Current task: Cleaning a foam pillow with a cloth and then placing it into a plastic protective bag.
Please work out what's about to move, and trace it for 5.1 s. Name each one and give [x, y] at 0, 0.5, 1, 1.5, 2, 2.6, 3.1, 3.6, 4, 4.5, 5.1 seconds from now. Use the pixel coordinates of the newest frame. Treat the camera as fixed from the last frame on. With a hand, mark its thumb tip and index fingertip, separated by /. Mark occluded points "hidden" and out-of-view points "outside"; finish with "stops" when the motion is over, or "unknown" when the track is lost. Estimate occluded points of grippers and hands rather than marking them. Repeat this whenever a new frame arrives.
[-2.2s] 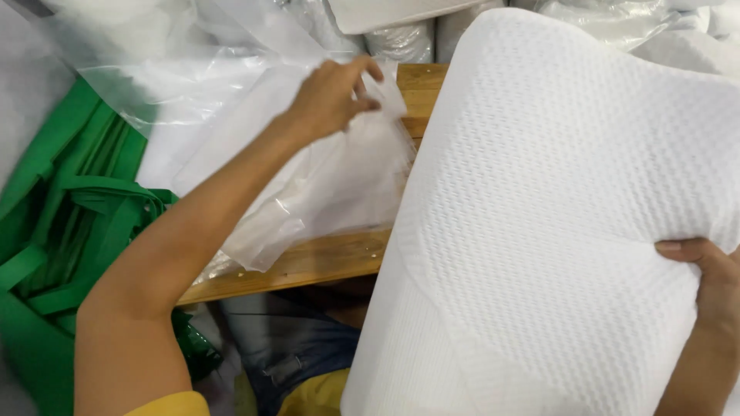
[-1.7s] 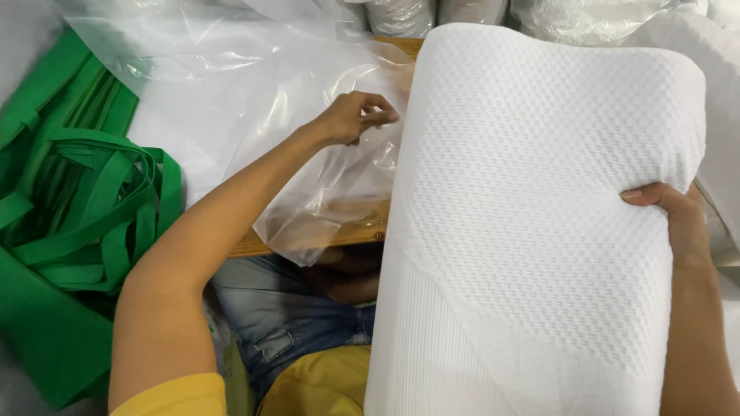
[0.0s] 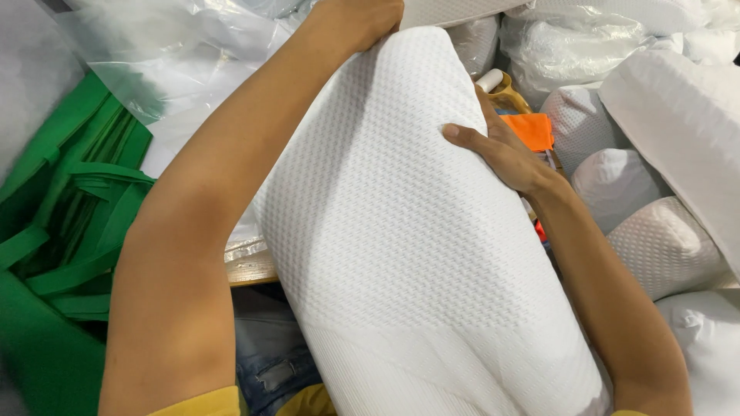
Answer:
white foam pillow: [416, 248] [410, 261] [403, 261] [398, 263] [398, 257] [389, 249] stops
clear plastic bag: [214, 75] [218, 67] [233, 73] [228, 72] [249, 87] [248, 91] [259, 88] [265, 88] [272, 87] [296, 97] [346, 115]
left hand: [356, 25]/[368, 34] [383, 28]/[429, 42] [428, 89]/[403, 53] [405, 76]/[415, 86] [415, 65]/[412, 74] [398, 113]/[413, 108] [266, 160]/[273, 150] [213, 195]/[210, 187] [212, 182]/[210, 177] [242, 208]/[224, 193] [228, 244]/[235, 228]
right hand: [446, 126]/[459, 76] [416, 161]/[407, 144] [410, 162]/[390, 123] [416, 141]/[417, 113] [425, 95]/[445, 122] [430, 113]/[435, 114] [422, 128]/[431, 127] [428, 135]/[430, 124] [431, 134]/[433, 127] [464, 127]/[475, 129] [494, 173]/[500, 172]

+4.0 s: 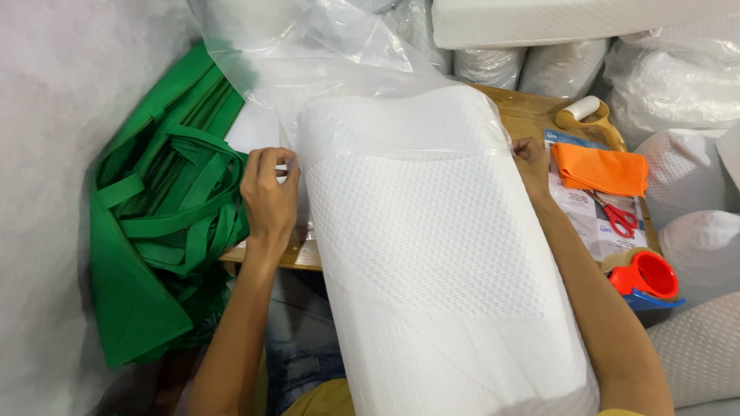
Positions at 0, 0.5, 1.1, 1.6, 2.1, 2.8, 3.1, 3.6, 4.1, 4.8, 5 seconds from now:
white foam pillow: [439, 266] [440, 263] [446, 264] [452, 268] [421, 263] [437, 260] [430, 216] [414, 252] [410, 247] [430, 227] [430, 227]
clear plastic bag: [358, 81] [381, 95] [428, 122] [443, 142] [432, 167] [446, 164] [440, 164] [419, 194] [417, 201] [429, 215] [429, 215]
left hand: [288, 165]/[289, 161] [313, 197]/[301, 179] [294, 228]/[304, 215] [327, 238]/[322, 211] [290, 244]/[295, 237] [329, 254]/[329, 247] [297, 265]/[290, 255] [244, 285]/[253, 248] [354, 113]/[324, 120] [293, 233]/[295, 211] [310, 124]/[306, 126]
right hand: [508, 154]/[511, 147] [548, 153]/[560, 158] [576, 211]/[584, 212] [586, 237]/[607, 253] [557, 312]/[566, 312] [560, 283]/[579, 298] [556, 296]/[563, 291] [576, 327]/[577, 298] [504, 153]/[504, 164] [559, 298]/[569, 243] [552, 176]/[553, 171]

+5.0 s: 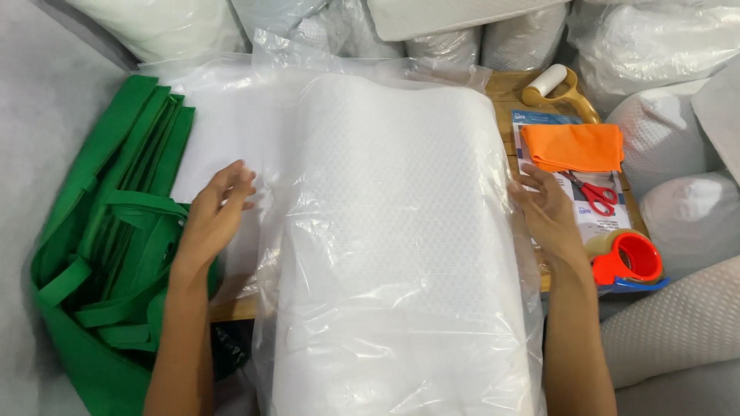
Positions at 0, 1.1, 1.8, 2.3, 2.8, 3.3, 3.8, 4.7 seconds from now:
white foam pillow: [402, 248] [400, 238] [401, 237] [401, 193] [400, 200] [414, 183] [409, 235] [409, 235]
clear plastic bag: [399, 237] [400, 231] [399, 238] [399, 234] [394, 234] [411, 221] [402, 279] [404, 320]
left hand: [248, 174]/[250, 168] [287, 233]/[284, 212] [285, 399]/[276, 326] [189, 356]/[220, 274] [290, 376]/[276, 330] [288, 338]/[287, 310] [268, 398]/[252, 363] outside
right hand: [517, 181]/[521, 168] [493, 288]/[523, 234] [486, 365]/[528, 307] [601, 353]/[590, 243] [482, 377]/[528, 300] [490, 325]/[551, 297] [515, 382]/[538, 341] outside

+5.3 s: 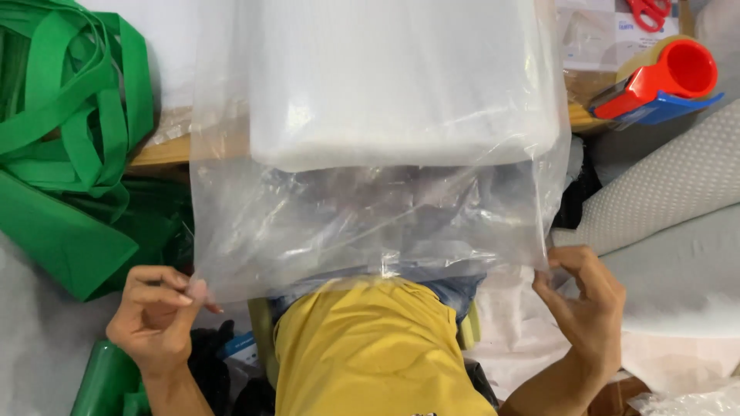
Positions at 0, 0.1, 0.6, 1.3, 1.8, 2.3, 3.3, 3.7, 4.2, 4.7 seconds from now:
white foam pillow: [402, 64] [402, 64] [402, 64] outside outside [402, 50] stops
clear plastic bag: [387, 127] [386, 125] [389, 53] outside outside [439, 13] [413, 103] [407, 116] [401, 118] [405, 124]
left hand: [204, 282]/[188, 295] [208, 292]/[193, 297] [210, 117]/[193, 84] [293, 156]/[289, 123] [454, 196]/[459, 192] [382, 341]/[316, 294] [201, 256]/[208, 274] [230, 263]/[215, 272] [229, 308]/[213, 310] [222, 311]/[219, 319]
right hand: [543, 269]/[548, 262] [542, 268]/[545, 256] [588, 112]/[556, 102] [608, 107]/[615, 50] [331, 102]/[333, 28] [462, 151]/[499, 119] [594, 275]/[593, 262] [626, 235]/[641, 245] [607, 257]/[619, 259] [617, 271]/[622, 270]

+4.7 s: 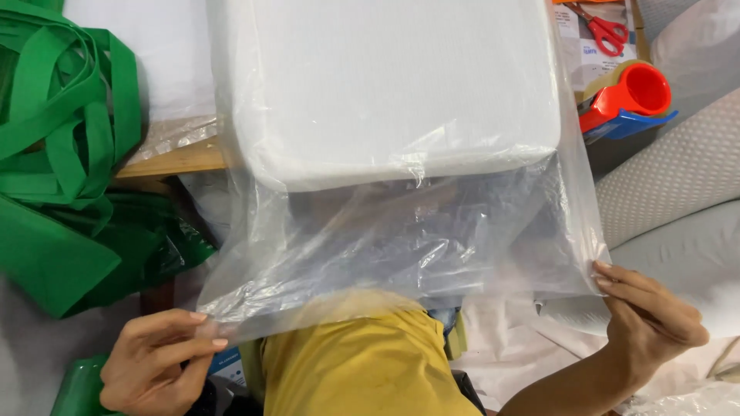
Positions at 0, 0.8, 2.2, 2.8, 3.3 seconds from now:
left hand: [219, 330]/[217, 337] [219, 344]/[200, 358] [234, 346]/[217, 357] [245, 324]/[236, 329] [231, 336]/[248, 333]
right hand: [600, 280]/[605, 279] [618, 280]/[631, 285] [624, 286]/[630, 292] [616, 279]/[624, 288] [616, 283]/[615, 279]

